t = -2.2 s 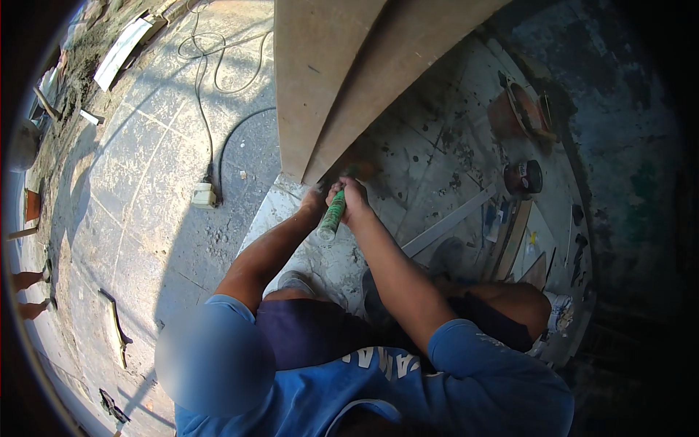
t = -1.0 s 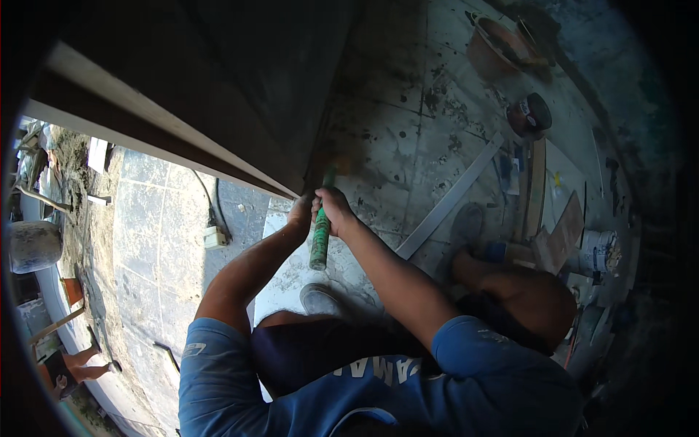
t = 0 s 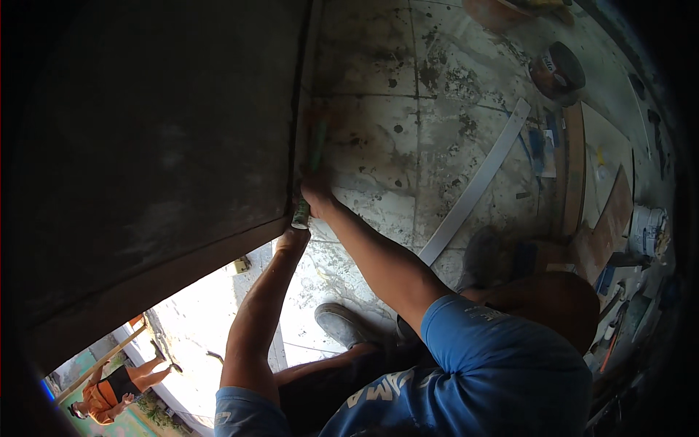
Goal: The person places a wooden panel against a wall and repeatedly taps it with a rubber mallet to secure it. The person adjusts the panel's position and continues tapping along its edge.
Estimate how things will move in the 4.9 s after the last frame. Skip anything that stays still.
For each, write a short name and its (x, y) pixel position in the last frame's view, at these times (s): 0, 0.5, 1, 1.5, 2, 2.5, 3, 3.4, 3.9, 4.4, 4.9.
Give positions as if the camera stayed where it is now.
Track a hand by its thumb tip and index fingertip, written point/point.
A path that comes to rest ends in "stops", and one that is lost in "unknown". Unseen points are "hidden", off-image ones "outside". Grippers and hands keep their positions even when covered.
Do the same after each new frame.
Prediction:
rubber mallet with green handle and orange head: (312, 164) (312, 170) (317, 172) (317, 173) (344, 165) (356, 164) (419, 115) (383, 130) (384, 133) (390, 127) (405, 111)
left hand: (298, 222)/(298, 203) (300, 215)/(296, 196) (300, 212)/(299, 193) (301, 214)/(299, 198) (308, 221)/(310, 202) (302, 229)/(300, 210) (304, 192)/(307, 165) (308, 189)/(308, 160) (307, 186)/(307, 162) (310, 190)/(307, 167) (304, 203)/(298, 186)
right hand: (302, 166)/(298, 168) (297, 173)/(294, 179) (305, 174)/(302, 180) (305, 175)/(304, 180) (336, 171)/(334, 177) (337, 126)/(338, 108) (443, 113)/(446, 104) (406, 138)/(418, 128) (400, 147)/(412, 136) (407, 145)/(417, 137) (446, 111)/(451, 103)

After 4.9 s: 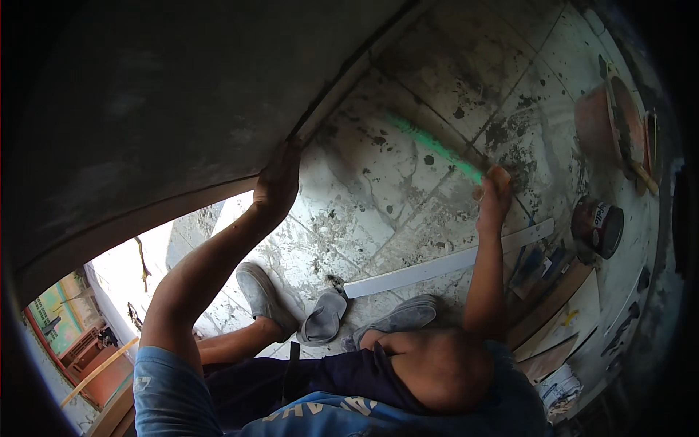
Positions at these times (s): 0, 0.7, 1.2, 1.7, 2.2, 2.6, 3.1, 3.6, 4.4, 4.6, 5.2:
rubber mallet with green handle and orange head: (452, 156) (463, 146) stops
left hand: (291, 164)/(295, 144) (311, 181)/(297, 160) (301, 183)/(289, 168) (288, 174)/(249, 171) (292, 166)/(279, 160) (290, 167)/(280, 160) (290, 165)/(278, 159) (291, 165)/(277, 157) (291, 164)/(278, 156) (288, 162)/(271, 149) (294, 158)/(272, 152)
right hand: (486, 177)/(494, 171) (379, 76)/(385, 57) (360, 95)/(366, 78) (319, 126)/(334, 110) (314, 118)/(335, 105) (313, 117)/(332, 104) (314, 118)/(335, 104) (313, 116)/(336, 103) (302, 132)/(307, 128) (300, 130)/(306, 125) (302, 145)/(300, 138)

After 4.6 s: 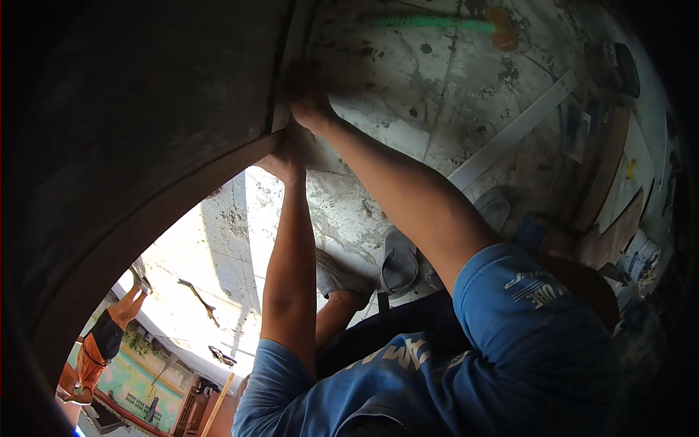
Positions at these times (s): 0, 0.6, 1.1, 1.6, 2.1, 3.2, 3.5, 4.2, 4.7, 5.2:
left hand: (284, 120)/(261, 119) (288, 114)/(264, 122) (283, 121)/(260, 131) (281, 131)/(261, 138) (283, 133)/(260, 149) (288, 126)/(271, 130) (290, 138)/(267, 136) (282, 127)/(237, 144) (288, 126)/(247, 145) (289, 118)/(253, 140)
right hand: (279, 83)/(283, 77) (289, 97)/(284, 94) (296, 86)/(290, 83) (303, 18)/(302, 15) (303, 3)/outside (311, 45)/(319, 24) (294, 90)/(311, 63) (308, 104)/(311, 83) (300, 112)/(299, 89) (301, 128)/(294, 108)

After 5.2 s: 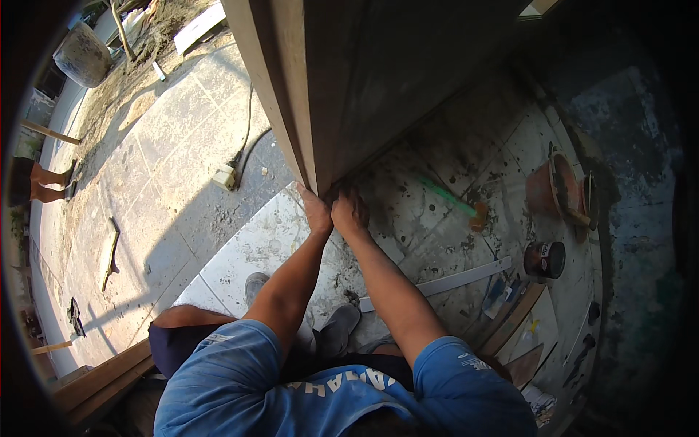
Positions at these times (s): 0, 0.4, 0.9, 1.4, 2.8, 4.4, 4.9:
rubber mallet with green handle and orange head: (454, 200) (454, 200) (454, 200) (454, 200) (454, 200) (448, 192) (436, 188)
left hand: (332, 190)/(296, 182) (336, 190)/(298, 183) (331, 193)/(295, 180) (329, 191)/(315, 179) (206, 87)/(208, 62) (385, 147)/(403, 131) (385, 149)/(405, 130)
right hand: (336, 201)/(341, 187) (343, 195)/(349, 178) (334, 205)/(335, 191) (337, 195)/(342, 185) (373, 137)/(378, 133) (457, 200)/(462, 207) (446, 205)/(455, 212)

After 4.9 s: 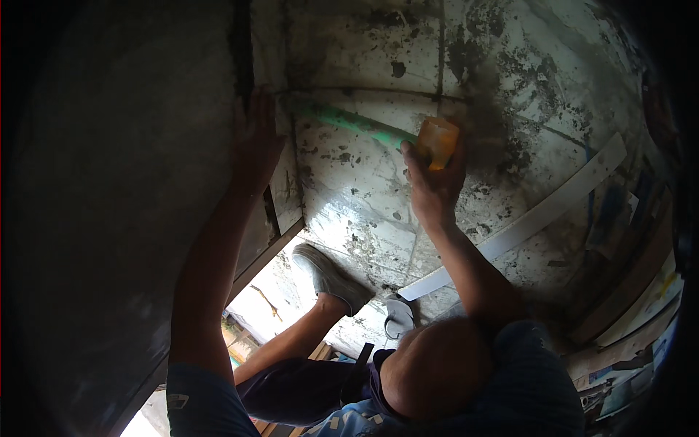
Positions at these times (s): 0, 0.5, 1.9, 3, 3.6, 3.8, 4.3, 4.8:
rubber mallet with green handle and orange head: (374, 129) (373, 131) (413, 154) (393, 196) (382, 202) (401, 200) (383, 194) (404, 190)
left hand: (286, 138)/(273, 98) (286, 136)/(273, 96) (322, 229)/(308, 218) (310, 213)/(301, 202) (311, 212)/(306, 193) (326, 204)/(323, 193) (325, 227)/(300, 232) (300, 207)/(270, 216)
right hand: (404, 150)/(449, 123) (403, 148)/(435, 128) (461, 169)/(485, 145) (437, 213)/(444, 203) (424, 215)/(430, 209) (445, 215)/(457, 200) (361, 165)/(371, 135) (408, 172)/(427, 149)

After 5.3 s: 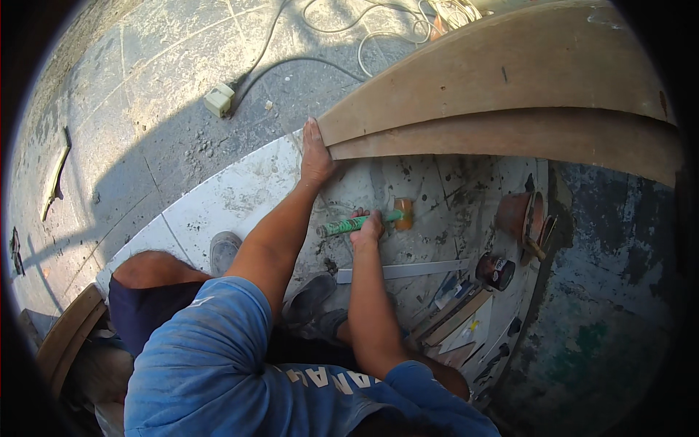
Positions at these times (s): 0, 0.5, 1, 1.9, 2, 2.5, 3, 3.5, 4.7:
rubber mallet with green handle and orange head: (369, 222) (349, 198) (349, 198) (363, 203) (362, 203) (375, 192) (391, 177) (380, 165) (374, 184)
left hand: (344, 152)/(312, 120) (340, 151)/(306, 120) (339, 150)/(308, 120) (327, 147)/(306, 118) (330, 148)/(304, 119) (327, 146)/(306, 119) (327, 151)/(294, 120) (331, 153)/(296, 120) (317, 150)/(303, 122)
right hand: (374, 205)/(368, 206) (355, 176)/(350, 182) (355, 175)/(350, 182) (370, 185)/(363, 194) (368, 184)/(361, 192) (381, 175)/(376, 180) (398, 167)/(392, 168) (394, 150)/(386, 153) (380, 180)/(383, 188)

